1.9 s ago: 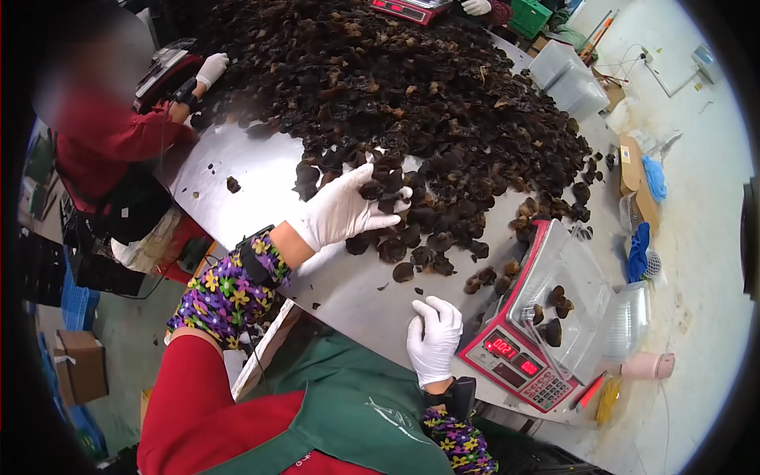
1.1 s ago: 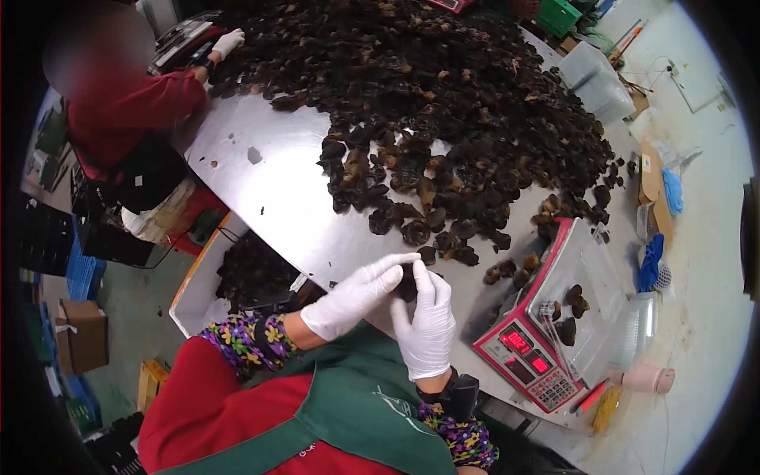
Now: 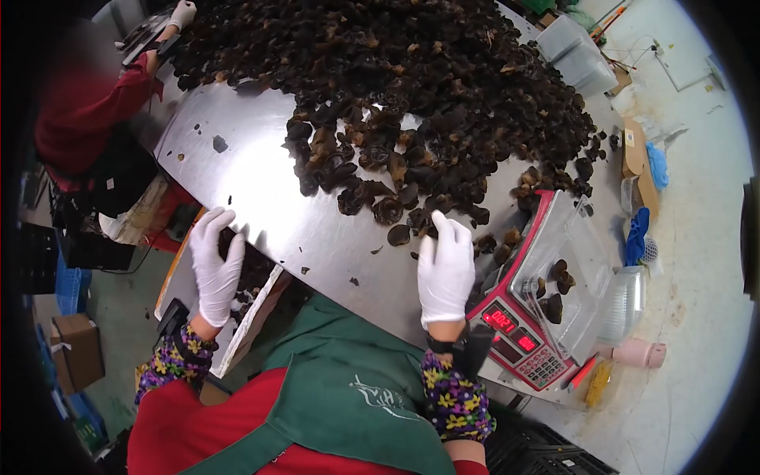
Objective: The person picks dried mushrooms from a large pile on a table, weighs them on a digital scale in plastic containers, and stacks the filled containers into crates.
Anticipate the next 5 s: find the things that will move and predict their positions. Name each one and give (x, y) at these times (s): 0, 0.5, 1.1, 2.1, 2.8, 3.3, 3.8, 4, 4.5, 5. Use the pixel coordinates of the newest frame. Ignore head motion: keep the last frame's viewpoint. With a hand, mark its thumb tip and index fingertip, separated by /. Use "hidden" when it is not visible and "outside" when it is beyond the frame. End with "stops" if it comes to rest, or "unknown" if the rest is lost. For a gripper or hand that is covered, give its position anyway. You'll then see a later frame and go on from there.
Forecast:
dark mushroom piece: (432, 230) (463, 283) (554, 283) hidden hidden hidden hidden hidden hidden hidden
small brown mushroom piece: hidden hidden hidden hidden hidden hidden hidden (407, 198) (211, 230) hidden
left hand: (236, 237)/(231, 217) (370, 217)/(385, 202) (402, 192)/(420, 149) (398, 141)/(405, 131) (401, 177)/(409, 162) (410, 190)/(416, 180) (412, 205)/(420, 193) (401, 208)/(410, 198) (219, 232)/(216, 213) (396, 230)/(401, 221)
right hand: (427, 238)/(438, 214) (460, 295)/(470, 269) (416, 309)/(418, 288) (404, 317)/(400, 302) (402, 318)/(399, 302) (399, 318)/(399, 302) (400, 318)/(400, 302) (401, 318)/(400, 303) (396, 317)/(395, 302) (393, 311)/(386, 298)

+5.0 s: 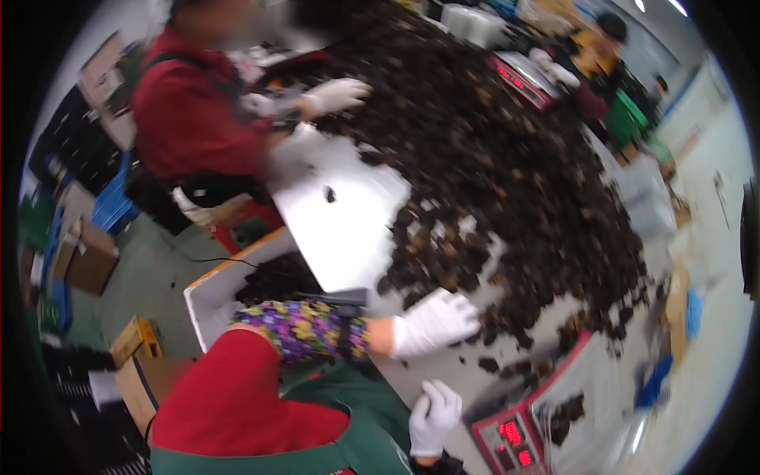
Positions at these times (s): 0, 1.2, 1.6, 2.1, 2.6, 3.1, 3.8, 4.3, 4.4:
left hand: (457, 333)/(464, 327) (418, 364)/(425, 356) (383, 342)/(383, 338) (390, 293)/(399, 280) (434, 271)/(441, 264) (379, 264)/(389, 253) (423, 320)/(432, 306) (411, 331)/(407, 337) (415, 343)/(410, 350)
right hand: (425, 397)/(426, 385) (426, 392)/(426, 380) (426, 394)/(426, 382) (424, 394)/(427, 381) (424, 394)/(427, 381) (424, 394)/(427, 381) (424, 394)/(427, 381) (427, 391)/(434, 376) (434, 384)/(450, 362)

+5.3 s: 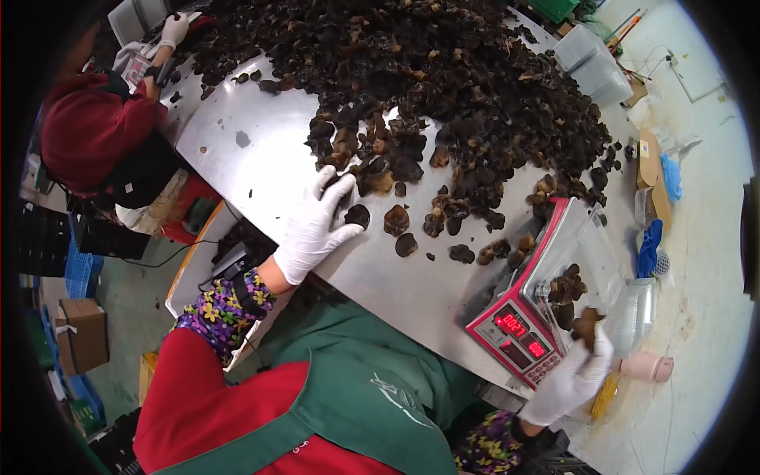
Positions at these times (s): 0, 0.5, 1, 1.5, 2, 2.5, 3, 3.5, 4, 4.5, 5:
large light brown mushroom piece: (587, 325) (579, 292) (579, 292) (579, 292) (579, 292) (579, 292) (579, 292) (579, 292) (579, 292) hidden hidden
handful of dark mushrooms: hidden hidden hidden (349, 208) (342, 211) (337, 217) (370, 219) (374, 257) (388, 260) (616, 319) (600, 318)
left hand: (355, 230)/(350, 179) (395, 208)/(403, 189) (365, 193)/(358, 154) (338, 177)/(339, 165) (347, 165)/(348, 126) (323, 221)/(327, 187) (384, 218)/(383, 174) (385, 220)/(390, 215) (386, 216)/(393, 221) (631, 271)/(625, 277) (597, 271)/(598, 262)
right hand: (578, 342)/(594, 322) (490, 333)/(499, 311) (410, 308)/(408, 291) (409, 308)/(408, 293) (413, 308)/(409, 292) (395, 307)/(404, 280) (355, 269)/(400, 212) (349, 275)/(398, 221) (376, 266)/(404, 224) (581, 308)/(635, 279) (581, 334)/(619, 304)

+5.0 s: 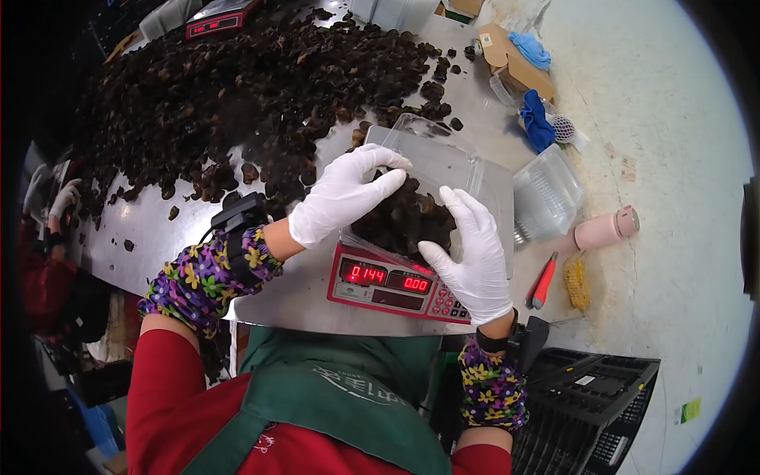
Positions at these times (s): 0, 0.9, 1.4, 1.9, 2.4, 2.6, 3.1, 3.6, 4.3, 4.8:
handful of dark mushrooms: (404, 218) (419, 224) stops
left hand: (396, 175)/(403, 166) (290, 222)/(297, 208) (331, 236)/(335, 222) (308, 243)/(310, 237) (407, 227)/(419, 217) (372, 195)/(386, 180) (380, 178)/(378, 174) (383, 186)/(397, 162) (282, 189)/(283, 179) (237, 177)/(240, 174)
right hand: (425, 246)/(448, 190) (397, 237)/(396, 229) (449, 265)/(447, 242) (393, 221)/(388, 197) (456, 223)/(463, 198) (464, 232)/(470, 205) (446, 252)/(451, 222) (452, 247)/(455, 217) (491, 264)/(492, 243) (491, 268)/(493, 246)

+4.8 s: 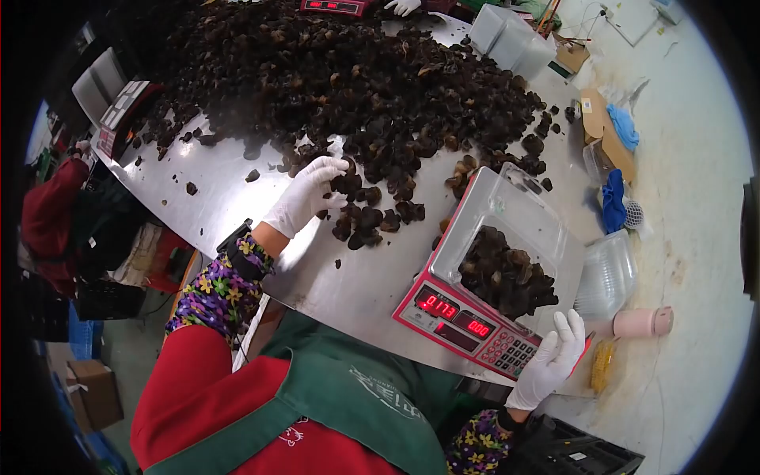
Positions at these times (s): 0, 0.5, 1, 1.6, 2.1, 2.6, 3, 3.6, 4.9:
left hand: (341, 170)/(345, 167) (361, 200)/(363, 196) (492, 285)/(532, 261) (423, 246)/(433, 226) (426, 260)/(437, 242) (481, 260)/(505, 235) (490, 273)/(511, 253) (490, 268)/(520, 239) (488, 259)/(497, 247)
right hand: (551, 335)/(560, 316) (552, 343)/(559, 325) (548, 340)/(559, 325) (553, 337)/(563, 323) (556, 329)/(566, 311) (556, 283)/(561, 276) (548, 304)/(556, 288) (558, 308)/(561, 296) (555, 320)/(557, 307)

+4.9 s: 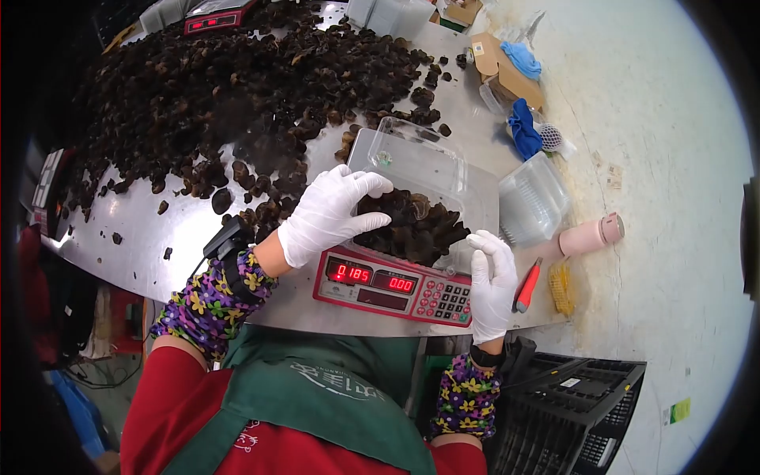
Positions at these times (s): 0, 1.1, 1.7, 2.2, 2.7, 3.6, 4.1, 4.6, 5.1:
clear plastic clamshell container: (411, 197) (411, 197) (405, 200) (405, 197) (411, 210) (415, 218) (412, 211) (408, 208) (404, 214)
handful of dark mushrooms: (411, 226) (411, 226) (400, 222) (399, 215) (402, 222) (417, 219) (412, 212) (407, 208) (402, 214)
left hand: (377, 212)/(381, 197) (293, 192)/(300, 179) (348, 228)/(349, 202) (344, 225)/(349, 201) (347, 224)/(350, 205) (347, 226)/(352, 212) (346, 224)/(346, 208) (347, 218)/(353, 219) (347, 228)/(343, 214)
right hand: (473, 254)/(472, 240) (477, 248)/(475, 235) (465, 231)/(459, 223) (463, 177)/(469, 167) (520, 195)/(481, 188) (469, 250)/(479, 222) (469, 238)/(468, 219) (463, 232)/(446, 236) (455, 251)/(453, 241)

